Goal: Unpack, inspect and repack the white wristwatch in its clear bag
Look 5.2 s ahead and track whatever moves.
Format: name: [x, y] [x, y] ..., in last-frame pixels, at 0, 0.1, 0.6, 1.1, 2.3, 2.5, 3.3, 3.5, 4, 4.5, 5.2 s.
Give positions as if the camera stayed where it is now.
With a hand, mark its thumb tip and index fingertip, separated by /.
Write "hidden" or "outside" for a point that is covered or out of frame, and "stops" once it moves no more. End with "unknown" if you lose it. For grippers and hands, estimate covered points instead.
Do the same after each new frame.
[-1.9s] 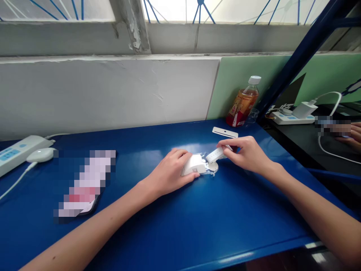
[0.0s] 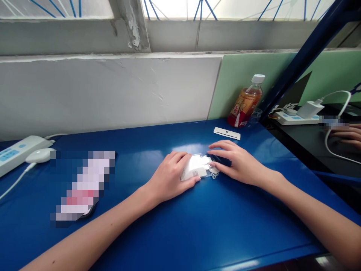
right hand: [212, 163]/[206, 157] [216, 162]/[210, 159] [211, 180]/[199, 166] [214, 181]/[203, 162] [210, 169]/[201, 162] [209, 174]/[200, 164] [207, 180]/[198, 167] [207, 177]/[198, 167] [206, 178]/[196, 169] [210, 171]/[200, 168] [215, 161]/[203, 154]

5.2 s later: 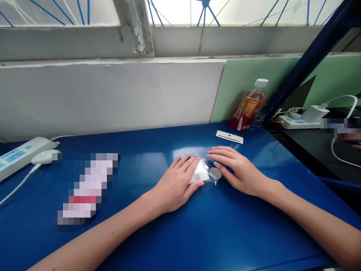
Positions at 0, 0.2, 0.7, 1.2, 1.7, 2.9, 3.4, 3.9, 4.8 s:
clear plastic bag with white card and tag: [202, 172] [205, 174] [202, 171] [211, 176] [209, 180] [206, 175] [204, 173] [203, 173] [201, 166]
left hand: [203, 183]/[203, 161] [203, 186]/[207, 162] [199, 180]/[205, 164] [192, 173]/[195, 152] [205, 199]/[201, 160] [199, 198]/[195, 155] [199, 196]/[194, 155] [199, 195]/[195, 155] [191, 172]/[193, 158]
right hand: [218, 165]/[205, 158] [218, 167]/[204, 158] [219, 169]/[211, 165] [221, 157]/[218, 163] [215, 164]/[210, 152] [221, 192]/[209, 152] [220, 190]/[207, 152] [219, 191]/[207, 153] [218, 166]/[211, 156]

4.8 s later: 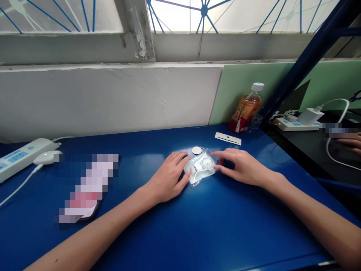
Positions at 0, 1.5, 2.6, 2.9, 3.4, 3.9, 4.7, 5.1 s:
left hand: [190, 173]/[192, 158] [196, 183]/[191, 159] [190, 168]/[193, 165] [190, 170]/[185, 144] [197, 183]/[191, 158] [197, 184]/[193, 161] [194, 184]/[193, 164] [190, 182]/[189, 160]
right hand: [217, 167]/[210, 157] [216, 177]/[207, 153] [217, 172]/[206, 167] [218, 161]/[212, 151] [212, 170]/[204, 155] [213, 167]/[204, 156] [216, 165]/[203, 158] [218, 163]/[211, 165]

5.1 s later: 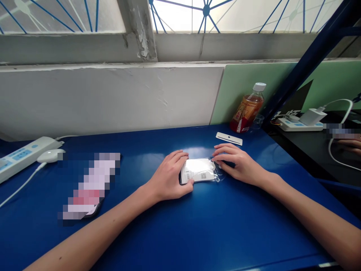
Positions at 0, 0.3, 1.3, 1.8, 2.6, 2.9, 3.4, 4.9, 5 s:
white wristwatch: hidden hidden hidden [212, 165] [218, 164] [217, 166] [216, 156] [235, 147] [237, 146]
left hand: [191, 181]/[190, 160] [190, 181]/[194, 155] [194, 178]/[193, 161] [194, 173]/[191, 159] [195, 177]/[191, 159] stops
right hand: [219, 163]/[212, 164] [218, 167]/[211, 166] [213, 170]/[206, 165] [219, 169]/[213, 163] [219, 172]/[215, 164] [214, 175]/[207, 163] [220, 158]/[213, 154] [239, 135]/[219, 136] [240, 134]/[220, 134]

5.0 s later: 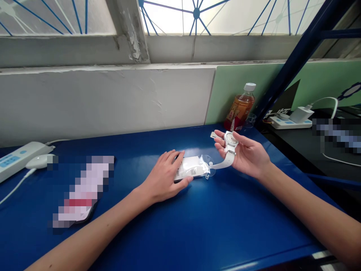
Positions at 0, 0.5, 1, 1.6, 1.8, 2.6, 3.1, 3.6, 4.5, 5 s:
white wristwatch: [230, 145] [217, 122] [191, 143] [191, 147] [192, 147] [191, 147] [192, 147] [210, 119] [193, 151] [193, 155]
clear plastic bag with white card and tag: [192, 168] [198, 169] [179, 161] stops
left hand: [190, 177]/[185, 154] [188, 167]/[188, 178] [199, 157]/[210, 170] [200, 161]/[213, 172] [200, 161]/[213, 172] [199, 161]/[213, 170] [199, 160]/[213, 170] [206, 165]/[219, 182] [204, 162]/[206, 170] [205, 165]/[211, 174]
right hand: [232, 133]/[214, 134] [221, 107]/[201, 106] [188, 126]/[174, 127] [189, 127]/[172, 132] [189, 127]/[172, 132] [190, 128]/[172, 135] [189, 129]/[172, 136] [212, 103]/[196, 104] [185, 133]/[171, 137] [187, 126]/[168, 138]

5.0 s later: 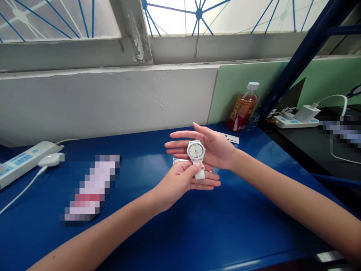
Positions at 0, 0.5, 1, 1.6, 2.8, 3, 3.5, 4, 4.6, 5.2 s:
white wristwatch: [196, 154] [199, 153] [198, 152] [198, 150] [195, 147] [202, 157] [207, 160] [213, 159] [209, 162] [206, 162]
clear plastic bag with white card and tag: [180, 160] [180, 160] [180, 160] [180, 160] [180, 160] [180, 160] [196, 170] stops
left hand: [208, 163]/[215, 173] [210, 164]/[212, 174] [205, 158]/[216, 172] [204, 158]/[214, 169] [193, 156]/[196, 159] [193, 163]/[198, 158] [200, 179]/[196, 151] [194, 175]/[195, 158] [194, 177]/[196, 161] [194, 177]/[196, 162]
right hand: [191, 125]/[172, 137] [194, 120]/[175, 132] [185, 139]/[176, 128] [193, 123]/[177, 128] [206, 141]/[196, 141] [212, 153]/[203, 151] [215, 152]/[210, 155] [222, 151]/[219, 154] [211, 163]/[207, 159] [210, 164]/[205, 160]

